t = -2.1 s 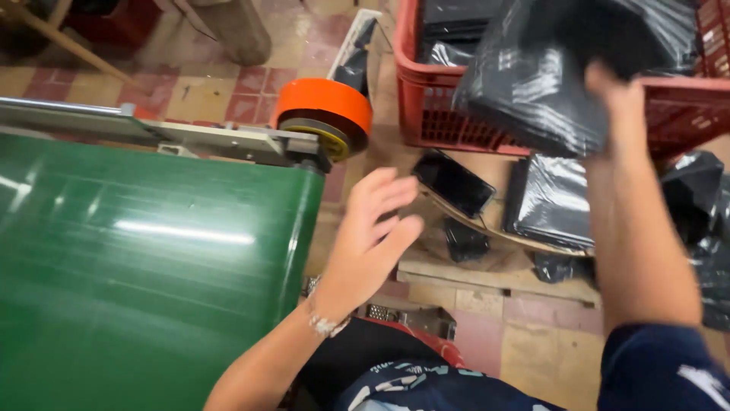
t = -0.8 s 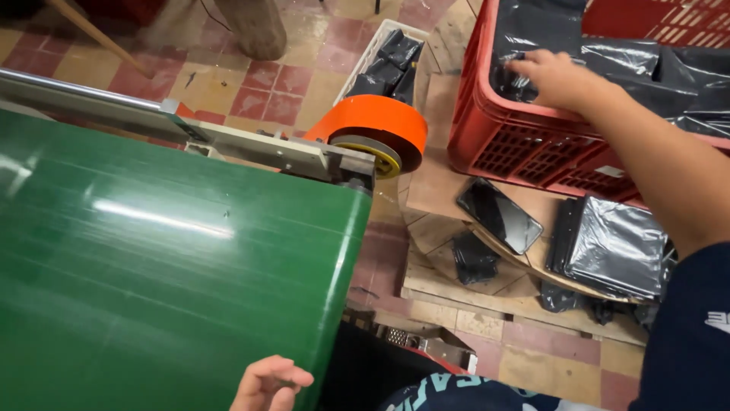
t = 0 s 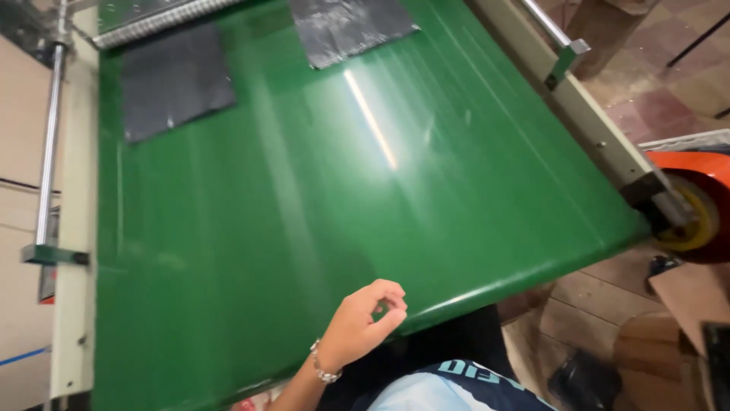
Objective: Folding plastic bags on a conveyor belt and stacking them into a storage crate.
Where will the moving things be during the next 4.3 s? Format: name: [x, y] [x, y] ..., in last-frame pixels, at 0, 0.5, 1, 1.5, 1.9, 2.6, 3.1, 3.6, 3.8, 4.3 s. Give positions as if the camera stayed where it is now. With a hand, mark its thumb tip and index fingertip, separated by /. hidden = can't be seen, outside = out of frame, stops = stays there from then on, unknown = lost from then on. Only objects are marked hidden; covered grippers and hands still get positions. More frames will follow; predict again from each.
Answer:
black plastic bag: [351, 25] [351, 25] [408, 164] [410, 158] [388, 211] [387, 191] [391, 193] [379, 203] [378, 206] [376, 209]
left hand: [401, 313]/[405, 302] [375, 346]/[373, 322] [421, 328]/[410, 285] [384, 269]/[382, 264] [323, 315]/[325, 307] [306, 153]/[301, 157] [350, 167]/[351, 173] [279, 181]/[317, 186] [303, 194]/[300, 195] [373, 226]/[345, 188]
right hand: [710, 343]/[665, 342] [472, 172]/[498, 154] [506, 218]/[533, 226] [513, 184]/[514, 178] [500, 281]/[487, 261] [419, 136]/[431, 129] [408, 139]/[418, 119] [444, 193]/[430, 189] [441, 215]/[431, 209] [374, 215]/[383, 176]

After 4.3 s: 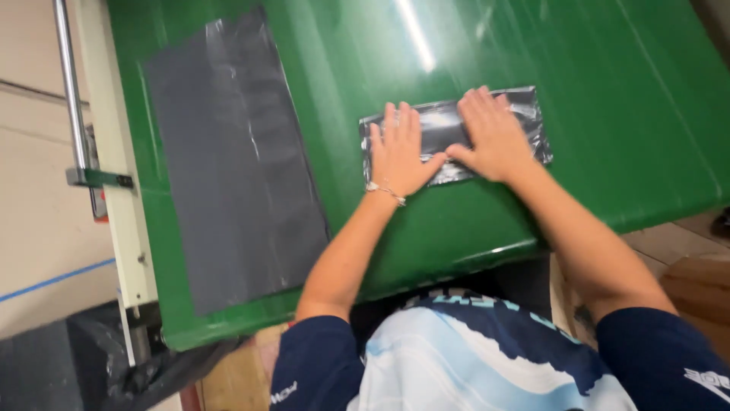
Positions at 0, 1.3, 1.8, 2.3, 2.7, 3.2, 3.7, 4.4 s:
black plastic bag: [449, 137] [494, 140] stops
black plastic bag: [234, 162] [234, 162] [248, 206] [246, 191] [246, 185] [285, 193] [317, 143] [326, 140]
left hand: [443, 157]/[414, 110] [460, 124]/[440, 120] [336, 275]/[294, 233] [306, 254]/[300, 242] [254, 276]/[244, 259] [228, 292]/[230, 288] [210, 121]/[212, 130] [236, 137]/[235, 129]
right hand: [447, 145]/[464, 96] [521, 165]/[501, 161] [364, 243]/[351, 211] [328, 242]/[292, 211] [290, 232]/[282, 239] [385, 247]/[371, 228] [329, 80]/[326, 77] [315, 79]/[321, 56]

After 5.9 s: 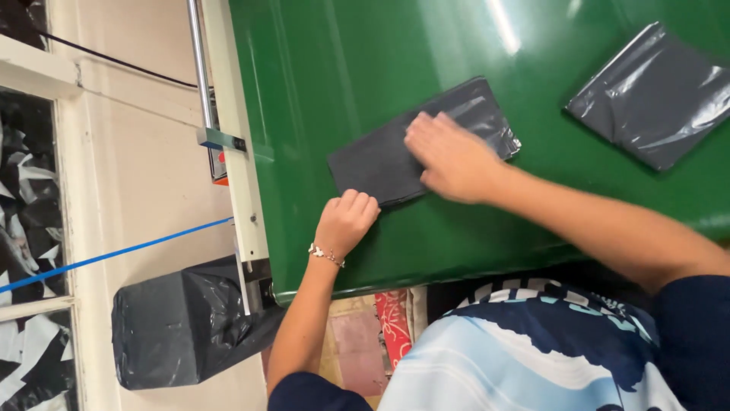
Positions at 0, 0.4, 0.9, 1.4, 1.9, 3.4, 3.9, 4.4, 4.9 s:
black plastic bag: [652, 96] [652, 96] [652, 96] [713, 93] [671, 102] hidden hidden hidden hidden
black plastic bag: [420, 146] [456, 160] [468, 146] [646, 106] [686, 93] outside hidden hidden hidden
left hand: [382, 211]/[370, 200] [411, 156]/[432, 182] [436, 135]/[415, 135] [595, 93]/[570, 79] [666, 73]/[637, 49] outside outside outside unknown
right hand: [426, 174]/[411, 136] [458, 218]/[453, 220] [492, 162]/[491, 164] [665, 131]/outside [713, 124]/outside outside outside outside unknown

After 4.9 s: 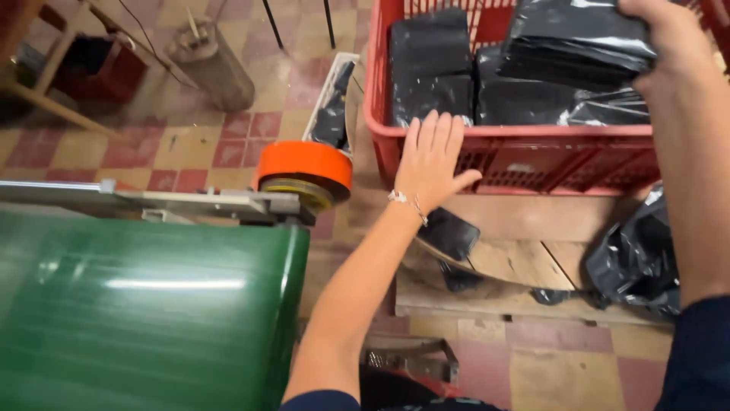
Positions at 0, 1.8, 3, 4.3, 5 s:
left hand: [486, 172]/[459, 117] [362, 357]/[346, 292] outside outside outside
right hand: [620, 2]/[628, 3] [351, 210]/[361, 232] [250, 291]/[283, 273] [99, 402]/outside [89, 335]/[77, 302]

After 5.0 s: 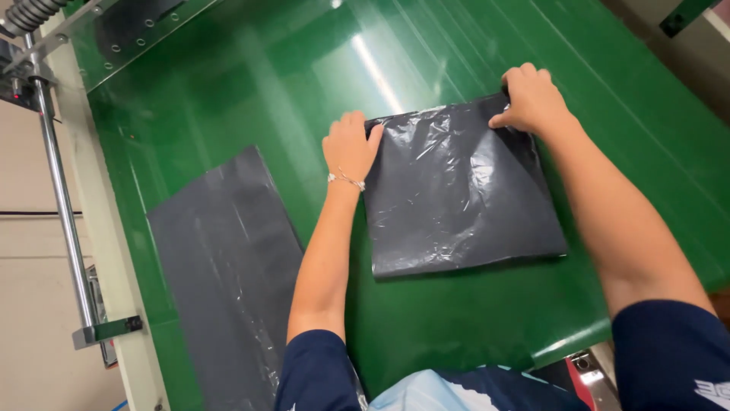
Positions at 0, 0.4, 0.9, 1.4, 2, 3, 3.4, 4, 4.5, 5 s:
black plastic bag: [462, 188] [463, 191] [459, 234] [460, 244] [480, 258] [488, 238] stops
black plastic bag: [234, 285] [234, 285] [234, 285] [234, 285] [234, 285] [256, 301] [291, 302] [283, 289] [299, 304] [300, 310]
left hand: [380, 127]/[360, 133] [367, 163]/[413, 170] [371, 211]/[358, 199] [441, 239]/[415, 196] [445, 306]/[432, 295] outside/[359, 371] outside outside outside outside
right hand: [490, 124]/[507, 86] [493, 123]/[500, 109] [535, 245]/[534, 242] [452, 238]/[472, 191] [439, 314]/[433, 296] [425, 410]/[404, 363] outside/[335, 400] [336, 380]/[329, 377] [355, 377]/[346, 379] [354, 385]/[346, 391]

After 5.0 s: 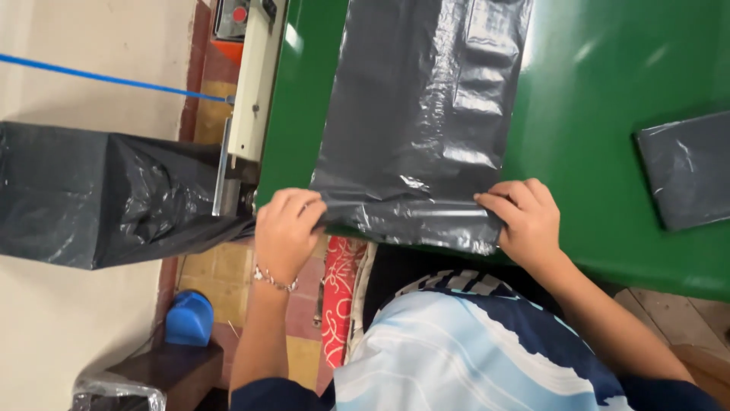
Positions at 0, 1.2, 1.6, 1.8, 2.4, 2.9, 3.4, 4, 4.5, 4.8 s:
black plastic bag: [689, 171] [689, 171] [689, 171] [689, 171] [689, 171] [689, 171] [689, 171] [689, 171] outside outside
black plastic bag: [422, 126] [438, 85] [436, 67] [432, 99] [446, 122] [452, 122] [500, 130] [521, 139] outside outside
left hand: [321, 213]/[323, 207] [352, 27]/[334, 8] [444, 131]/[438, 88] [417, 138]/[404, 114] [412, 130]/[399, 91] [387, 180]/[376, 165] [416, 90]/[418, 129] [473, 109]/[469, 103] [700, 132]/[686, 119] [712, 133]/[685, 120]
right hand: [498, 201]/[481, 202] [483, 7]/outside [479, 7]/outside [508, 74]/[501, 65] [470, 118]/[469, 92] [446, 143]/[451, 89] [481, 180]/[470, 173] [527, 171]/[541, 147] outside outside

